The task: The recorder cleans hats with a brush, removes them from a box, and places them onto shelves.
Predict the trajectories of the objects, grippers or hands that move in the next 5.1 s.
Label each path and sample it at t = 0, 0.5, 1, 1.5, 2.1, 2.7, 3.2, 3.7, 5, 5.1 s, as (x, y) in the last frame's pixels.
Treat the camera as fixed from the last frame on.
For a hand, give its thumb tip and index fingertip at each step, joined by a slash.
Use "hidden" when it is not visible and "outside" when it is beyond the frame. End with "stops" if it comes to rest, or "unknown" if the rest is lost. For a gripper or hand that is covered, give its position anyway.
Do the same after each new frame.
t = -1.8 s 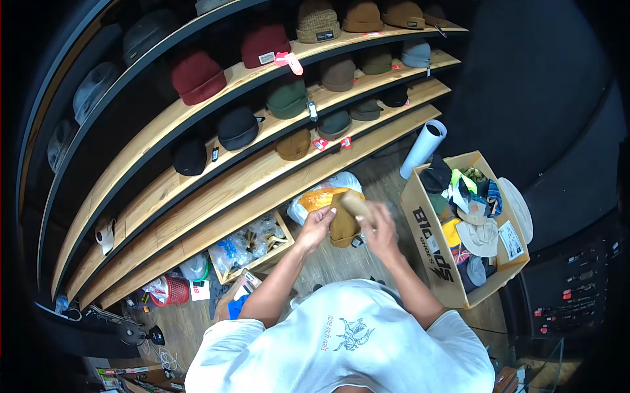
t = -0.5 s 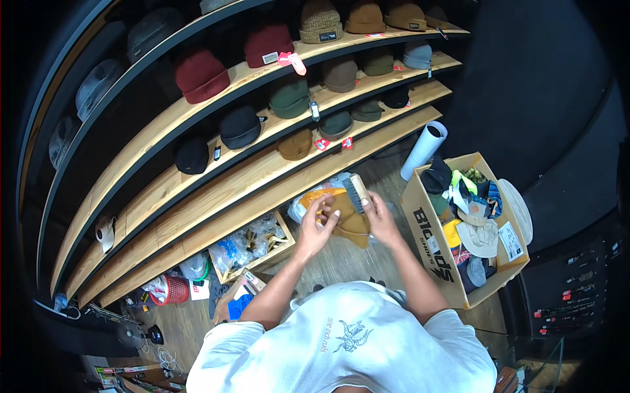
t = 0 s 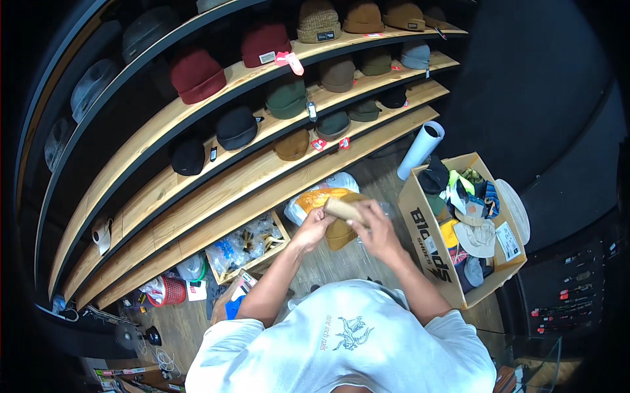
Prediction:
mustard brown knit beanie with brim: (340, 233) (342, 236) (341, 213) (336, 210) (357, 216) (346, 215) (257, 238) (184, 251) (209, 271) (210, 271)
wooden hat brush: (345, 211) (345, 211) (366, 216) (373, 181) (394, 191) hidden hidden (200, 215) hidden hidden
left hand: (335, 211)/(341, 207) (333, 213)/(343, 211) (327, 198)/(339, 200) (321, 194)/(346, 195) (315, 201)/(335, 200) (309, 211)/(330, 207) (223, 250)/(236, 238) (172, 267)/(175, 252) (203, 280)/(205, 272) (204, 280)/(206, 272)
right hand: (354, 222)/(357, 207) (353, 221)/(356, 207) (358, 216)/(354, 218) (360, 195)/(355, 188) (382, 201)/(376, 197) (357, 211)/(348, 206) (271, 234)/(267, 235) (201, 218)/(196, 220) (261, 261)/(266, 252) (261, 259)/(266, 248)

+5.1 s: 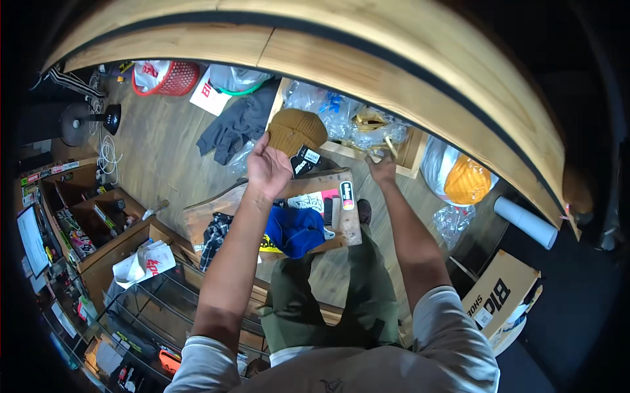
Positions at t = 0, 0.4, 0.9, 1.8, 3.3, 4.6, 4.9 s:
mustard brown knit beanie with brim: (296, 132) (296, 132) (300, 136) (315, 132) (461, 178) hidden hidden
crumpled clear plastic stuffing: hidden (371, 127) (369, 138) (361, 138) (460, 214) hidden (573, 326)
left hand: (268, 137)/(285, 126) (270, 135)/(287, 126) (275, 139)/(290, 131) (279, 138)/(292, 128) (375, 238)/(424, 228) unknown
right hand: (365, 159)/(381, 151) (335, 140)/(366, 121) (360, 145)/(373, 138) (336, 133)/(347, 136) (468, 205)/(458, 172) unknown

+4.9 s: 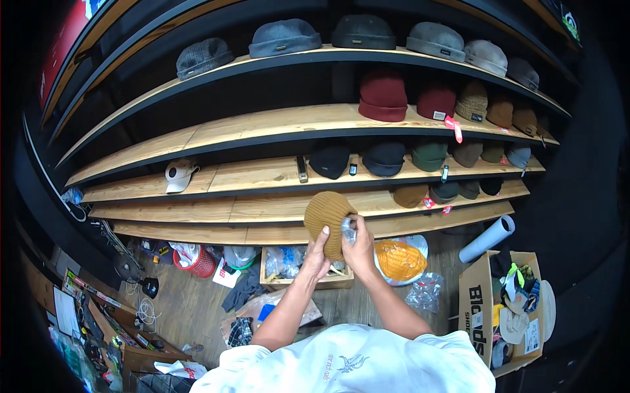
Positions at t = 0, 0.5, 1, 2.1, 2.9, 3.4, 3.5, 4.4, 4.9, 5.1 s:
mustard brown knit beanie with brim: (329, 220) (335, 226) (331, 239) (348, 243) (340, 232) (341, 243) (342, 243) (401, 247) (417, 248) (427, 245)
left hand: (322, 228)/(329, 220) (297, 219)/(298, 203) (305, 226)/(319, 228) (307, 237)/(322, 245) (312, 244)/(313, 236) (319, 247)/(323, 247) (319, 245)/(324, 246) (378, 237)/(383, 240) (390, 234)/(400, 233) (387, 242)/(391, 240)
right hand: (340, 234)/(349, 220) (360, 220)/(346, 218) (343, 234)/(335, 235) (350, 249)/(351, 240) (369, 242)/(363, 238) (338, 256)/(363, 235) (338, 255)/(360, 238) (413, 251)/(416, 233) (427, 253)/(429, 235) (438, 244)/(439, 235)

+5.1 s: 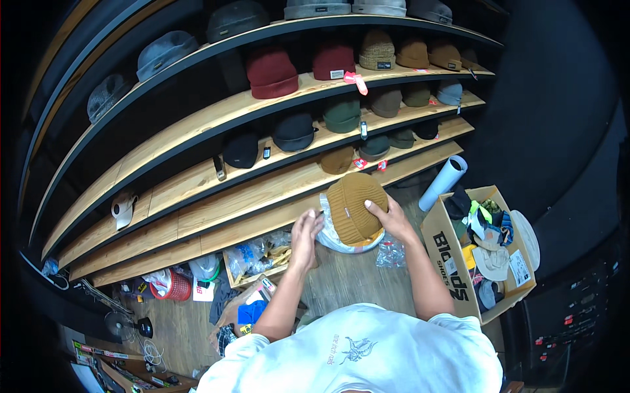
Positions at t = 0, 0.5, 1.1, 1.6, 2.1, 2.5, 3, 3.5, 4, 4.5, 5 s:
mustard brown knit beanie with brim: (356, 207) (347, 218) (325, 215) (328, 224) (312, 232) (319, 236) (314, 249) (302, 233) (301, 228) (294, 220) (297, 228)
left hand: (311, 215)/(319, 212) (318, 227)/(324, 226) (297, 216)/(308, 218) (300, 227)/(310, 228) (287, 222)/(310, 218) (310, 235)/(316, 227) (299, 232)/(307, 215) (286, 222)/(305, 222) (300, 217)/(298, 211) (286, 213)/(284, 196) (293, 213)/(290, 198)
right hand: (366, 204)/(368, 194) (349, 213)/(363, 207) (344, 212)/(349, 204) (357, 224)/(335, 217) (325, 247)/(332, 236) (317, 240)/(318, 234) (309, 265)/(306, 245) (314, 240)/(314, 229) (301, 239)/(315, 225) (335, 222)/(332, 217) (331, 220)/(334, 216)

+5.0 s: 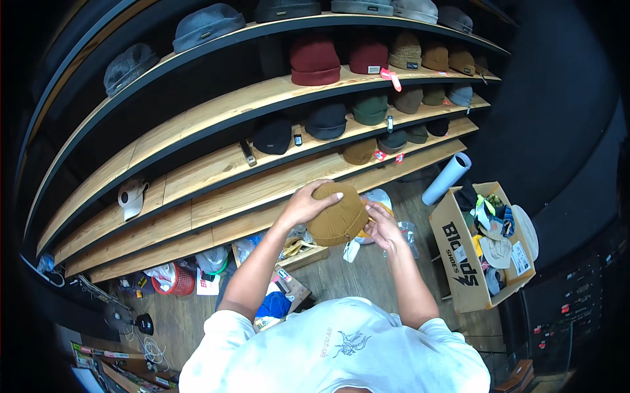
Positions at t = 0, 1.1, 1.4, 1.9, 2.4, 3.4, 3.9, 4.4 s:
mustard brown knit beanie with brim: (337, 213) (345, 194) (345, 198) (341, 207) (332, 201) (323, 163) (326, 166) (321, 162)
left hand: (340, 198)/(331, 184) (317, 191)/(323, 188) (311, 190)/(321, 187) (313, 201)/(325, 201) (311, 203)/(322, 203) (297, 172)/(296, 168) (308, 167)/(308, 168) (298, 155)/(300, 152)
right hand: (368, 206)/(368, 203) (363, 196)/(359, 177) (365, 200)/(362, 179) (353, 207)/(356, 189) (337, 206)/(353, 188) (339, 168)/(346, 158) (340, 164)/(343, 159) (336, 164)/(341, 159)

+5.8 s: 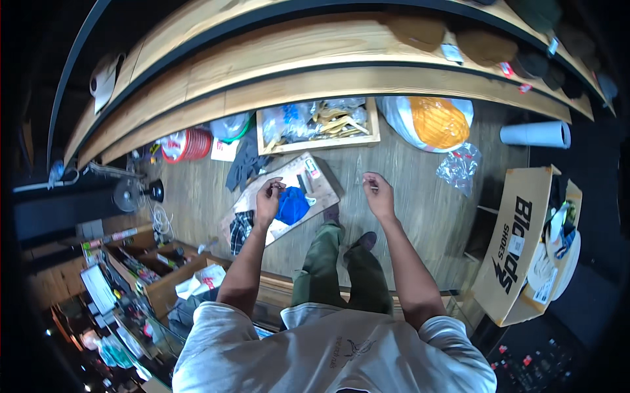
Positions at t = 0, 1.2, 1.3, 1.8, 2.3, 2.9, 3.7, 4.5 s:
bright blue hat: (291, 205) (297, 209) (305, 204) (402, 204) (507, 241) (532, 259) (521, 301) (518, 282)
left hand: (276, 183)/(281, 179) (286, 199)/(295, 199) (296, 193)/(303, 194) (400, 189)/(405, 195) (508, 224)/(505, 223) (538, 250)/(532, 254) (535, 237)/(532, 239) (522, 221)/(522, 215)
right hand: (366, 181)/(366, 175) (306, 200)/(310, 199) (317, 194)/(320, 195) (412, 212)/(421, 196) (514, 262)/(516, 245) (538, 263)/(533, 260) (520, 314)/(521, 309) (527, 276)/(525, 273)

